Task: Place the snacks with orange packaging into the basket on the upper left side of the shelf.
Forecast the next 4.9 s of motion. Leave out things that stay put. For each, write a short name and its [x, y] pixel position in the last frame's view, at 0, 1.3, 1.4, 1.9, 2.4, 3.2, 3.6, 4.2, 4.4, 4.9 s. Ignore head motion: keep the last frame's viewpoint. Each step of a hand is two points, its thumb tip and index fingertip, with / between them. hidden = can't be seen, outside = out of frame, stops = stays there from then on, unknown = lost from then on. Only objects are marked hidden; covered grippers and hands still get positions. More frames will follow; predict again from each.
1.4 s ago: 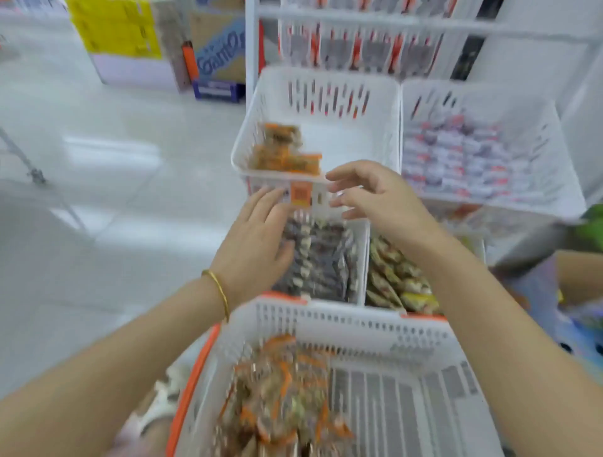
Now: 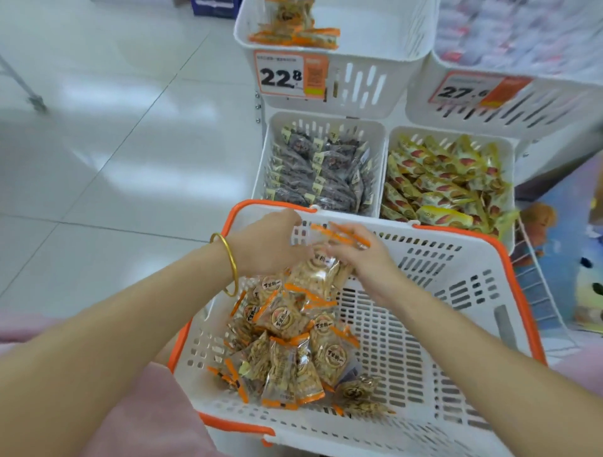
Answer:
orange-edged snack packets: [320, 269] [361, 23] outside [314, 43] hidden hidden hidden hidden hidden hidden
orange-edged snack packet: hidden hidden hidden hidden hidden [298, 272] [334, 226] hidden hidden hidden
orange-edged snack packet: hidden hidden hidden hidden hidden [327, 307] [366, 248] [382, 195] [372, 125] [341, 1]
left hand: [317, 247]/[304, 215] [339, 61]/[325, 21] [316, 33]/[298, 6] [303, 66]/[289, 57] [295, 226]/[288, 204] [293, 289]/[296, 265] [327, 225]/[328, 228] [390, 212]/[376, 183] [368, 139]/[364, 107] [313, 40]/[301, 31]
right hand: [325, 246]/[327, 229] outside outside [324, 28]/[316, 40] [335, 222]/[316, 213] [324, 303]/[333, 299] [361, 230]/[372, 213] [382, 165]/[399, 147] [379, 109]/[375, 98] outside

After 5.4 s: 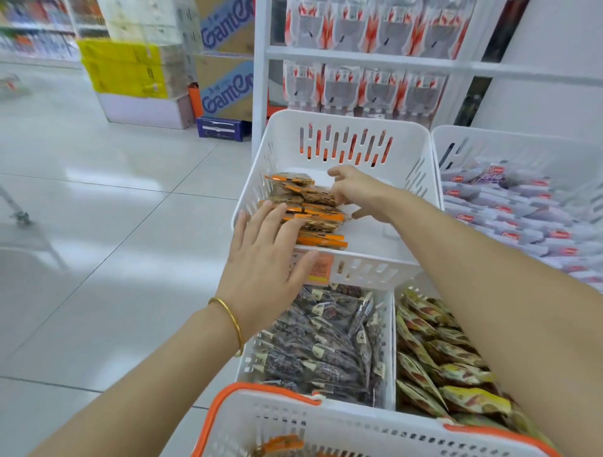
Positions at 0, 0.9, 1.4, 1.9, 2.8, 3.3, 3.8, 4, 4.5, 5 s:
orange-edged snack packet: hidden outside outside outside [437, 427] [383, 234] [374, 263] [382, 283] hidden hidden
left hand: [314, 247]/[302, 218] outside outside outside [421, 439]/[407, 384] [331, 272]/[316, 235] [336, 285]/[320, 238] [343, 315]/[330, 264] outside outside
right hand: [336, 199]/[327, 175] outside outside outside [436, 402]/[424, 346] [390, 223]/[392, 215] [373, 238]/[364, 244] [414, 220]/[392, 221] outside outside

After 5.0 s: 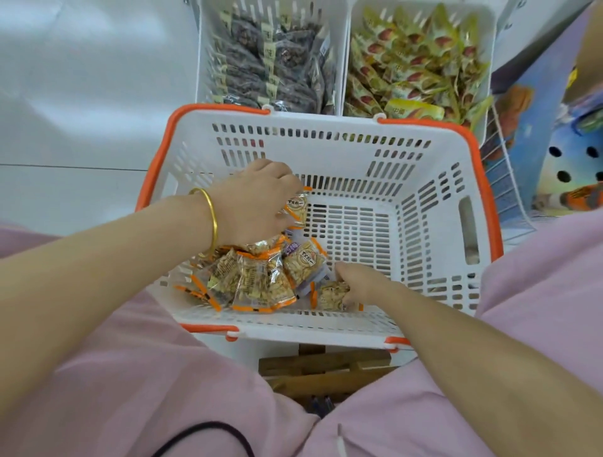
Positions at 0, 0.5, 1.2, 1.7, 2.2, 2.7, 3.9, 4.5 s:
orange-edged snack packet: [334, 295] [333, 178] [370, 119] [340, 163] [336, 162] [325, 80] outside outside
orange-edged snack packet: hidden [291, 177] [299, 132] [297, 136] hidden hidden hidden hidden
left hand: [296, 210]/[305, 179] [292, 150]/[299, 153] [282, 99]/[282, 110] [286, 100]/[296, 116] [337, 114]/[345, 125] [330, 102]/outside [220, 20]/outside [203, 175]/[209, 151]
right hand: [343, 301]/[338, 281] [344, 184]/[345, 167] [376, 134]/[377, 107] [355, 122]/[352, 128] [329, 107]/[344, 107] [324, 63]/[321, 56] outside [226, 229]/[248, 195]

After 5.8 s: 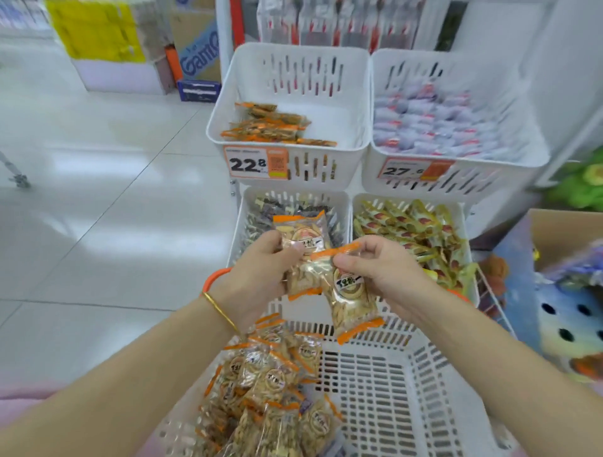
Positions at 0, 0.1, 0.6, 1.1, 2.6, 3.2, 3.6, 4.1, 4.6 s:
orange-edged snack packet: [350, 292] [361, 276] [345, 260] [331, 83] [316, 131] stops
orange-edged snack packet: hidden hidden hidden hidden [231, 350] [287, 300] [324, 269] hidden hidden
orange-edged snack packet: hidden hidden hidden hidden [271, 382] [311, 316] [364, 285] [338, 242] [324, 78]
left hand: [305, 246]/[308, 249] [307, 238]/[315, 240] [351, 266]/[342, 236] [295, 138]/[284, 108] [237, 342]/[242, 314] [298, 294]/[294, 291] [320, 258]/[331, 265] [351, 249]/[342, 224] [298, 128]/[288, 101]
right hand: [330, 259]/[341, 257] [351, 241]/[361, 245] [346, 221]/[356, 221] [330, 81]/[331, 67] [266, 368]/[272, 333] [309, 292]/[320, 285] [357, 253]/[372, 253] [336, 200]/[348, 180] [332, 71]/[338, 61]

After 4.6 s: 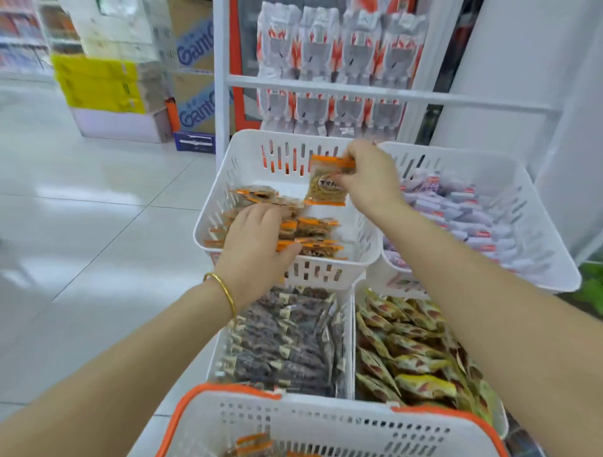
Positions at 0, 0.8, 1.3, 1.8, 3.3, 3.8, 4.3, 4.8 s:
orange-edged snack packet: [329, 181] [318, 212] stops
orange-edged snack packet: hidden hidden outside outside outside outside [345, 415] [300, 162]
orange-edged snack packet: hidden hidden hidden outside outside [319, 444] hidden hidden
left hand: [299, 237]/[288, 204] [276, 334]/[280, 307] outside outside outside outside/[314, 456] outside/[331, 414] [252, 232]/[247, 217]
right hand: [337, 172]/[345, 165] [343, 269]/[321, 242] outside outside outside/[348, 447] [369, 439]/[367, 430] [355, 402]/[354, 352] [299, 165]/[299, 142]

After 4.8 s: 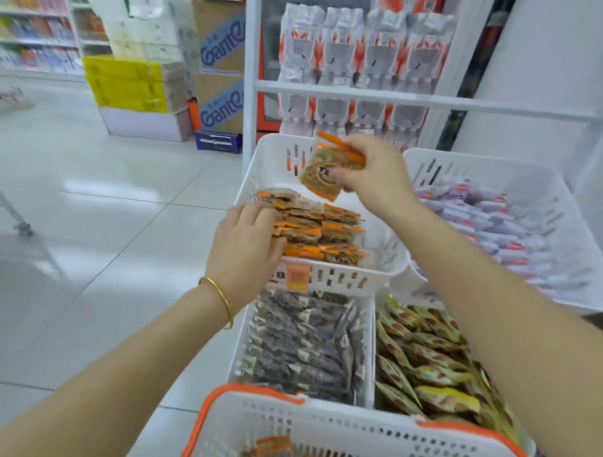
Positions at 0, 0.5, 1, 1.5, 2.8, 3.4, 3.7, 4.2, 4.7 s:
orange-edged snack packet: [330, 170] [286, 179] [281, 179] stops
orange-edged snack packet: hidden hidden hidden hidden [302, 448] [315, 400] [311, 292] [314, 190] [309, 195]
left hand: [279, 237]/[274, 222] [275, 228]/[269, 228] [275, 228]/[268, 228] outside/[237, 429] outside/[237, 427] [314, 415]/[314, 391] [308, 300]/[312, 273] [290, 233]/[287, 223] [290, 232]/[288, 233]
right hand: [328, 172]/[328, 149] [289, 178]/[285, 168] [274, 178]/[279, 164] [287, 415]/[269, 397] outside/[289, 449] [314, 422]/[336, 398] [322, 291]/[318, 258] [321, 179]/[324, 173] [310, 191]/[304, 183]

